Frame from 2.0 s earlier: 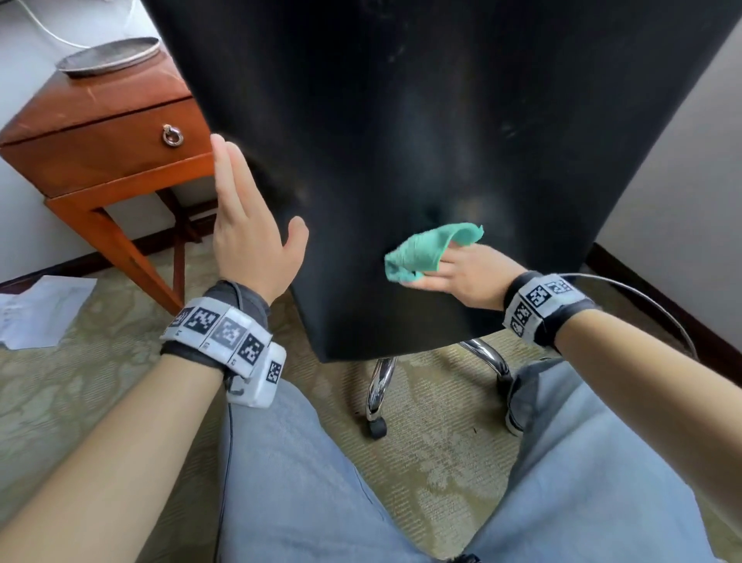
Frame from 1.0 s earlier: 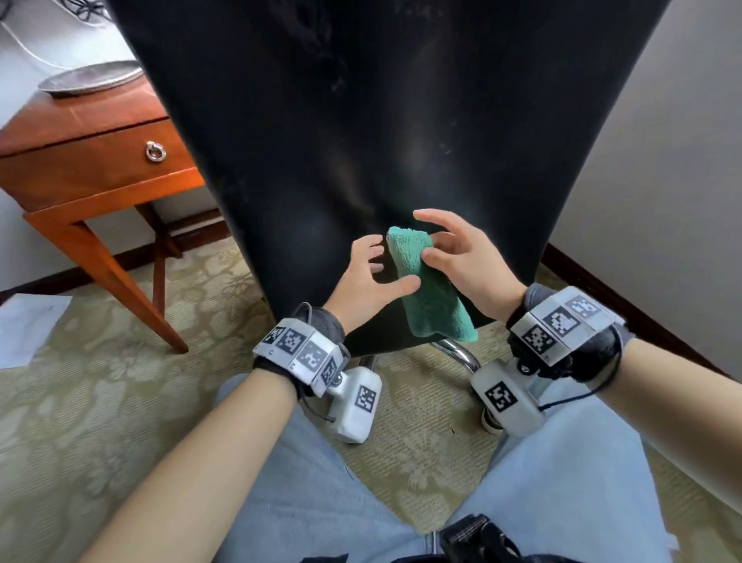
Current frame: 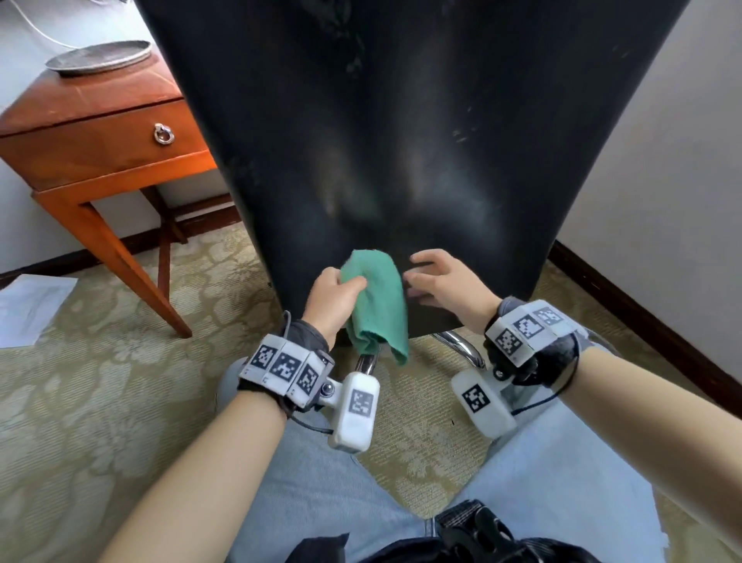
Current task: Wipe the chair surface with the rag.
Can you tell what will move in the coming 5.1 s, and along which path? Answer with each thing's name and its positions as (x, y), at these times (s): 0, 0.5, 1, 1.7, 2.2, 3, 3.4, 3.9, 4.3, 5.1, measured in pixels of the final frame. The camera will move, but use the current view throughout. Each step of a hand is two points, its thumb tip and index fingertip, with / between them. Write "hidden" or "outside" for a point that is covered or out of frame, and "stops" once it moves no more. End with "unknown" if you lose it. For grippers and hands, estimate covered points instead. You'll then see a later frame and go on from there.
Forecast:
green rag: (377, 302) (355, 247) (359, 251) (400, 268) (370, 263) (433, 245) (454, 242) (438, 271) (462, 251) (415, 219)
left hand: (362, 276)/(357, 279) (378, 266)/(358, 239) (379, 273)/(365, 233) (412, 274)/(429, 269) (386, 285)/(388, 242) (454, 260)/(472, 249) (474, 240)/(489, 201) (472, 288)/(492, 258) (451, 237)/(439, 190) (460, 210)/(432, 172)
right hand: (409, 276)/(408, 260) (503, 229)/(542, 204) (511, 218)/(569, 193) (553, 214)/(580, 188) (540, 226)/(553, 213) (534, 239)/(550, 221) (530, 245)/(549, 224) (534, 246)/(545, 222) (533, 241)/(545, 223) (538, 234)/(542, 224)

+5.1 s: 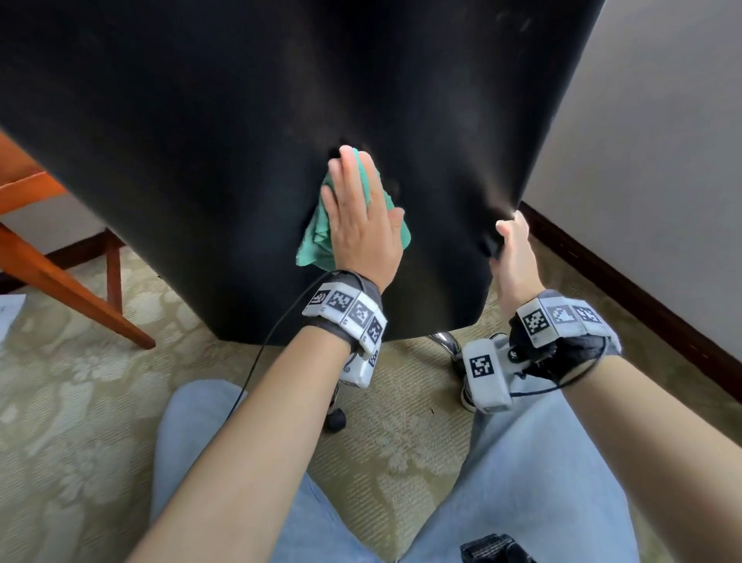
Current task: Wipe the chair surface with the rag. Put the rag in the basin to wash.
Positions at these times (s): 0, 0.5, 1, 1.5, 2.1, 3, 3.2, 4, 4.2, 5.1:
green rag: (345, 221) (410, 262) (428, 288) (390, 318) (405, 315) (382, 315) (382, 340) (225, 301) (129, 266) outside
left hand: (397, 206)/(360, 161) (458, 270)/(472, 222) (414, 287)/(410, 228) (357, 276)/(360, 226) (335, 343)/(346, 317) (320, 292)/(333, 274) (344, 294)/(355, 277) (192, 302)/(173, 218) (94, 280)/(65, 194) outside
right hand: (492, 225)/(501, 208) (504, 228)/(505, 204) (457, 255)/(453, 265) (404, 301)/(396, 301) (449, 279)/(422, 270) (433, 291)/(426, 293) (395, 294)/(395, 290) (219, 240)/(202, 243) (134, 223)/(122, 232) outside

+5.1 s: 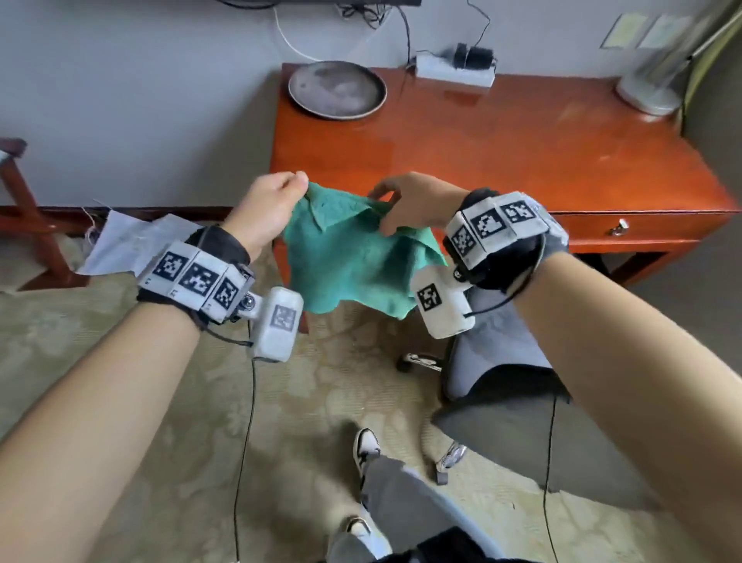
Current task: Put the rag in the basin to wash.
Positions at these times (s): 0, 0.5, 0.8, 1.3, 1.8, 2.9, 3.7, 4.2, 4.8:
green rag: (354, 252) (355, 152) (351, 143) (341, 135) (341, 143) (342, 153) (349, 86) (352, 55) (354, 69)
left hand: (308, 173)/(308, 196) (331, 96)/(328, 129) (316, 141)/(304, 123) (313, 106)/(309, 104) (306, 107)/(303, 112) (302, 162)/(297, 166) (331, 81)/(327, 84) (344, 31)/(350, 36) (333, 60)/(337, 56)
right hand: (379, 228)/(368, 210) (387, 131)/(386, 136) (372, 128)/(368, 115) (371, 112)/(371, 112) (369, 134)/(370, 120) (377, 154)/(375, 163) (362, 76)/(366, 76) (342, 42)/(350, 39) (363, 54)/(355, 42)

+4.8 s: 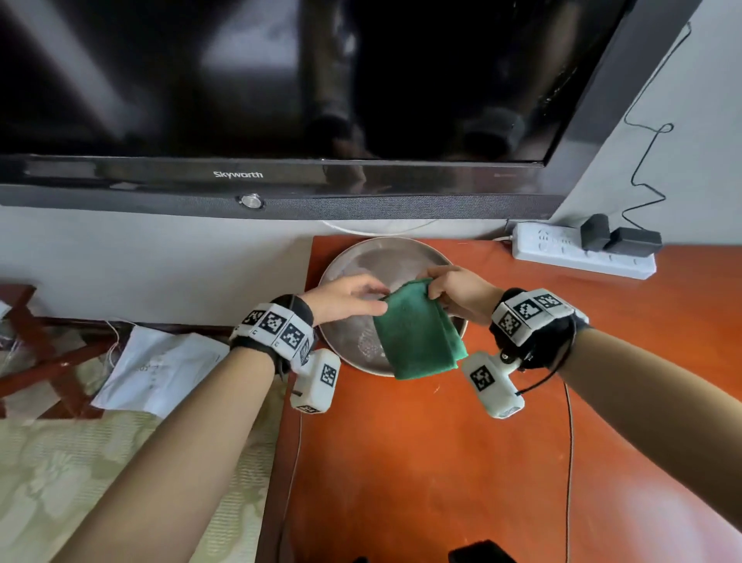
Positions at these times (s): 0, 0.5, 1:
green rag: (417, 330) (404, 301) (384, 312)
left hand: (383, 312)/(389, 296) (376, 304)/(368, 293) (366, 304)/(364, 294)
right hand: (435, 298)/(423, 291) (418, 281)/(407, 271) (409, 315)/(396, 307)

